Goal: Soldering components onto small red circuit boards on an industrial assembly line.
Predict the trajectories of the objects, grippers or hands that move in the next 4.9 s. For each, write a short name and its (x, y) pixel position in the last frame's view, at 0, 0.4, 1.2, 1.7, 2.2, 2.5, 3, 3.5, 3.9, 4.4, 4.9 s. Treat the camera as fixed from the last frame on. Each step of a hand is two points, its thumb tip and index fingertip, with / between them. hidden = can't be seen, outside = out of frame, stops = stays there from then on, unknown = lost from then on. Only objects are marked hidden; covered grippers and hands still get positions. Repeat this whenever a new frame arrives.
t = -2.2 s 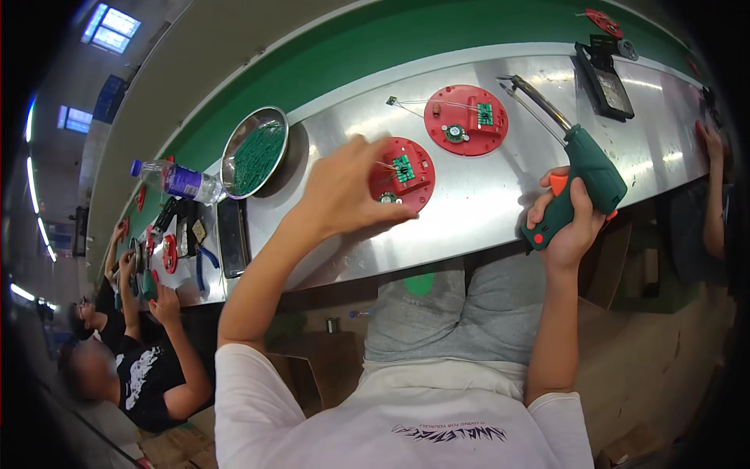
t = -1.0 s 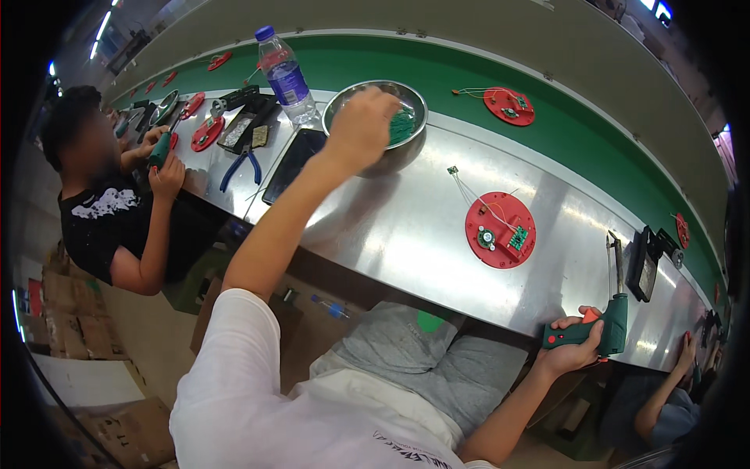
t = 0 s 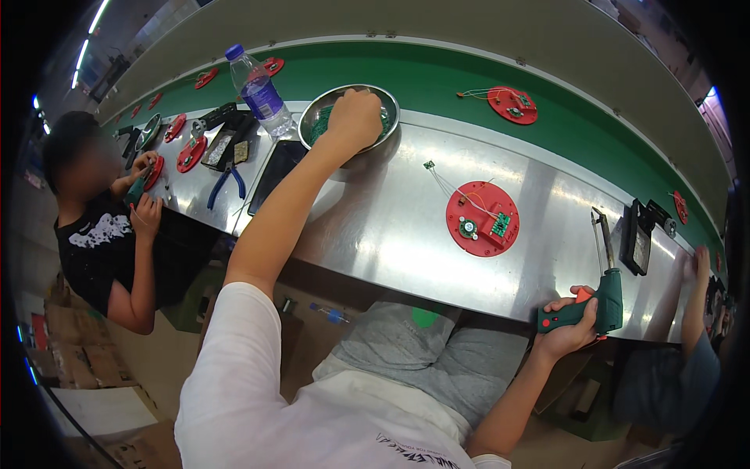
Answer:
green soldering gun: (607, 299) (604, 297) (561, 301) (574, 297) (585, 283) (586, 283) (597, 302) (565, 312) (564, 309) (564, 305) (588, 300)
short green wire: hidden (434, 127) (492, 216) (490, 216) (482, 212) (478, 209) (494, 215) stops
left hand: (372, 114)/(371, 113) (428, 135)/(431, 130) (480, 224)/(483, 218) (480, 223)/(482, 218) (475, 218)/(479, 214) (467, 213)/(473, 210) (478, 219)/(491, 211) (484, 225)/(494, 215) stops
right hand: (595, 300)/(581, 289) (592, 306)/(579, 291) (543, 314)/(544, 300) (554, 310)/(555, 292) (571, 295)/(559, 292) (574, 292)/(563, 282) (584, 311)/(573, 292) (541, 321)/(549, 297) unknown

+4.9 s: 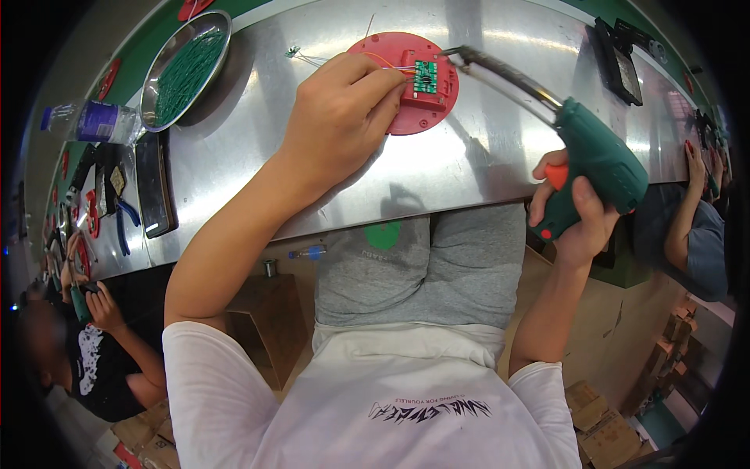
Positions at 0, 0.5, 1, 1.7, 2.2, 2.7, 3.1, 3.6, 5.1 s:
green soldering gun: (599, 154) (604, 129) (606, 131) (620, 135) (604, 138) (602, 138) (623, 151) (631, 149) (607, 175)
red disc with circuit board: (404, 82) (404, 82) (381, 87) outside outside stops
red disc with circuit board: (195, 7) (195, 7) (195, 7) (195, 7) outside outside (413, 105) (389, 100) (389, 100)
left hand: (398, 89)/(404, 74) (395, 93)/(401, 81) (405, 106)/(400, 97) (424, 27)/(442, 1) outside outside (387, 98)/(422, 73) (254, 14)/(253, 0) (358, 83)/(358, 77)
right hand: (581, 174)/(567, 134) (594, 141)/(560, 126) (603, 144)/(572, 131) (613, 135)/(583, 123) (592, 137)/(571, 135) (591, 132)/(566, 131) (607, 146)/(586, 135) (621, 148)/(589, 126) (584, 191)/(572, 140)

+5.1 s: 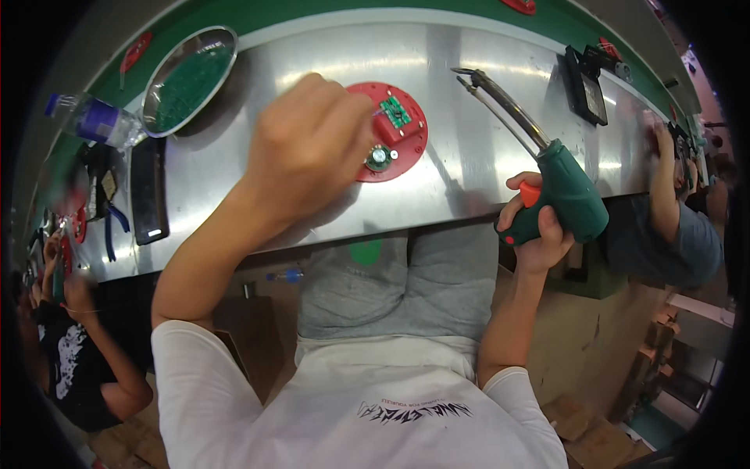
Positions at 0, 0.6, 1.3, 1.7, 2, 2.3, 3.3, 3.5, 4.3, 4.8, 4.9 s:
green soldering gun: (570, 190) (538, 193) (575, 169) (564, 162) (561, 177) (544, 192) (659, 179) (578, 136) (594, 160) (584, 149) (587, 157)
red disc with circuit board: (380, 131) (380, 131) (380, 131) (380, 131) (380, 131) (380, 131) (380, 131) (380, 131) (411, 159) outside outside
short green wire: (377, 109) (389, 115) (387, 114) (384, 109) (365, 73) (384, 111) (387, 111) (385, 111) hidden hidden hidden
left hand: (356, 111)/(357, 106) (372, 135)/(375, 127) (374, 132)/(374, 124) (372, 119)/(375, 110) (352, 85)/(359, 73) (370, 124)/(380, 110) (376, 128)/(373, 125) (377, 127)/(374, 124) (386, 173)/(403, 128) (269, 27)/outside (308, 30)/outside
right hand: (549, 205)/(538, 162) (514, 221)/(513, 180) (562, 191)/(538, 161) (557, 182)/(525, 165) (545, 201)/(527, 161) (524, 220)/(518, 172) (633, 198)/(599, 149) (575, 148)/(551, 132) (583, 162)/(566, 146) (570, 149)/(551, 133) (578, 156)/(561, 139)

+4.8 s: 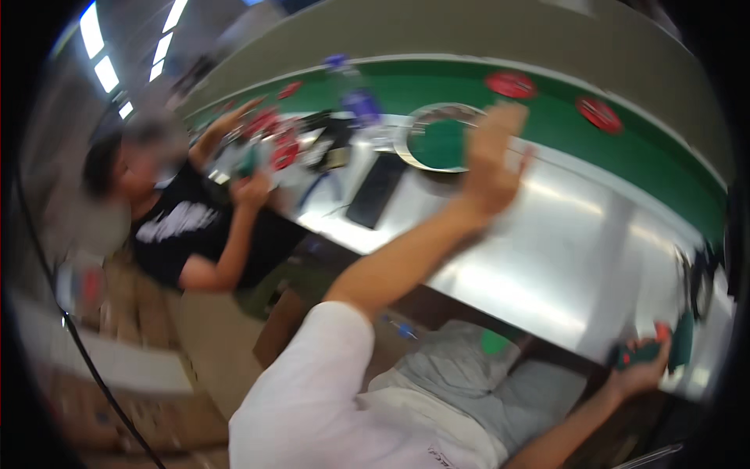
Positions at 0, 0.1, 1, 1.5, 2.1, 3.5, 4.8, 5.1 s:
red disc with circuit board: (511, 84) (511, 84) (511, 84) (563, 102) (582, 124) (546, 213) stops
short green wire: hidden hidden hidden hidden hidden hidden (473, 125) (491, 106)
left hand: (526, 150)/(516, 111) (547, 167)/(534, 119) (548, 105)/(519, 79) (551, 105)/(545, 103) (543, 75)/(554, 92) (544, 150)/(551, 139) (470, 120)/(470, 118) (486, 109)/(488, 107)

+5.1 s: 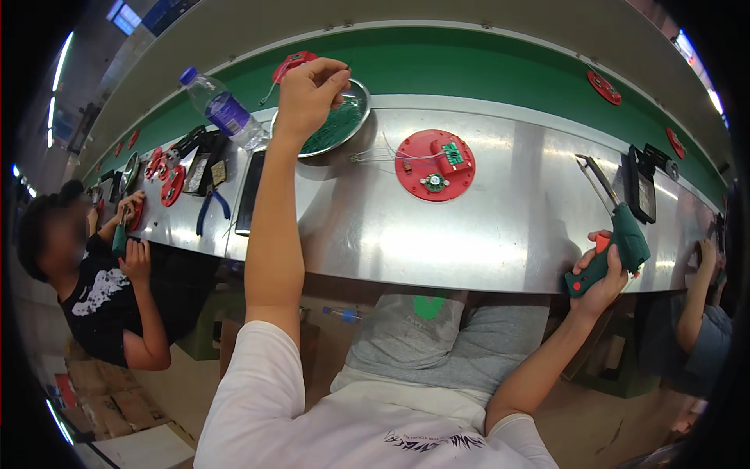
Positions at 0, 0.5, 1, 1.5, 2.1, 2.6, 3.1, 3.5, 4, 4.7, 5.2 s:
green soldering gun: (628, 237) (574, 214) (545, 206) (546, 200) (568, 200) (564, 202) (565, 205) (557, 205) (543, 202) (562, 199) (566, 201)
short green wire: (349, 69) (442, 152) (442, 153) hidden hidden (440, 148) (436, 133) (442, 143) (441, 150) stops
left hand: (345, 73)/(347, 72) (434, 159)/(426, 157) (434, 165)/(428, 164) (433, 166)/(428, 163) (437, 168)/(429, 166) (430, 161)/(429, 154) (426, 141)/(427, 133) (433, 151)/(434, 146) (431, 160)/(431, 155) stops
right hand: (615, 243)/(604, 231) (546, 231)/(543, 213) (525, 228)/(521, 215) (527, 225)/(523, 208) (551, 219)/(543, 199) (549, 220)/(541, 199) (547, 224)/(546, 196) (537, 227)/(536, 203) (523, 223)/(521, 213) (540, 218)/(534, 205) (551, 216)/(540, 207)

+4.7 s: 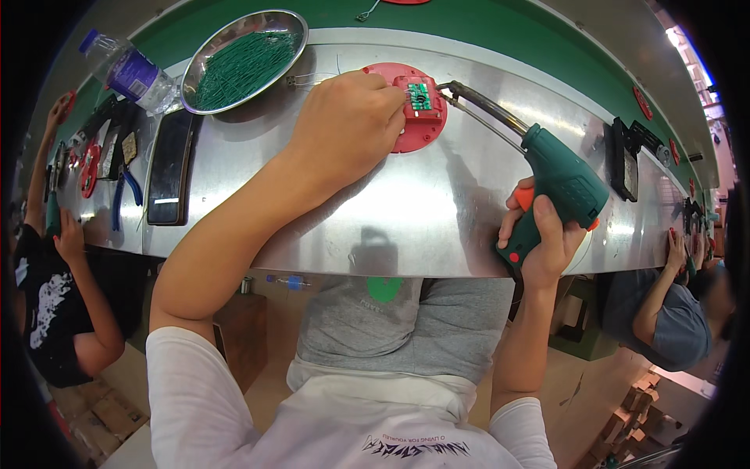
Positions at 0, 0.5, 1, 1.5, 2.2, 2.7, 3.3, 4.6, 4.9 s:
green soldering gun: (564, 175) (567, 177) (569, 173) (575, 176) (599, 215) (603, 236) (598, 235) (614, 230) (614, 229)
red disc with circuit board: (400, 108) (400, 108) (400, 108) (408, 103) (442, 70) outside stops
red disc with circuit board: (405, 1) (405, 1) (405, 1) (405, 1) (405, 1) (501, 15) (487, 115) (432, 157) (432, 157)
left hand: (394, 109)/(394, 103) (396, 112)/(394, 107) (382, 91)/(365, 95) (366, 109)/(360, 104) (389, 81)/(399, 54) (498, 20)/(472, 11) (465, 86)/(457, 82) (277, 49)/(277, 52) (272, 42)/(271, 45)
right hand: (536, 195)/(525, 176) (549, 194)/(531, 179) (553, 189)/(533, 177) (554, 192)/(541, 176) (585, 220)/(575, 203) (595, 235)/(582, 219) (591, 234)/(578, 219) (607, 233)/(588, 215) (606, 233)/(588, 214)

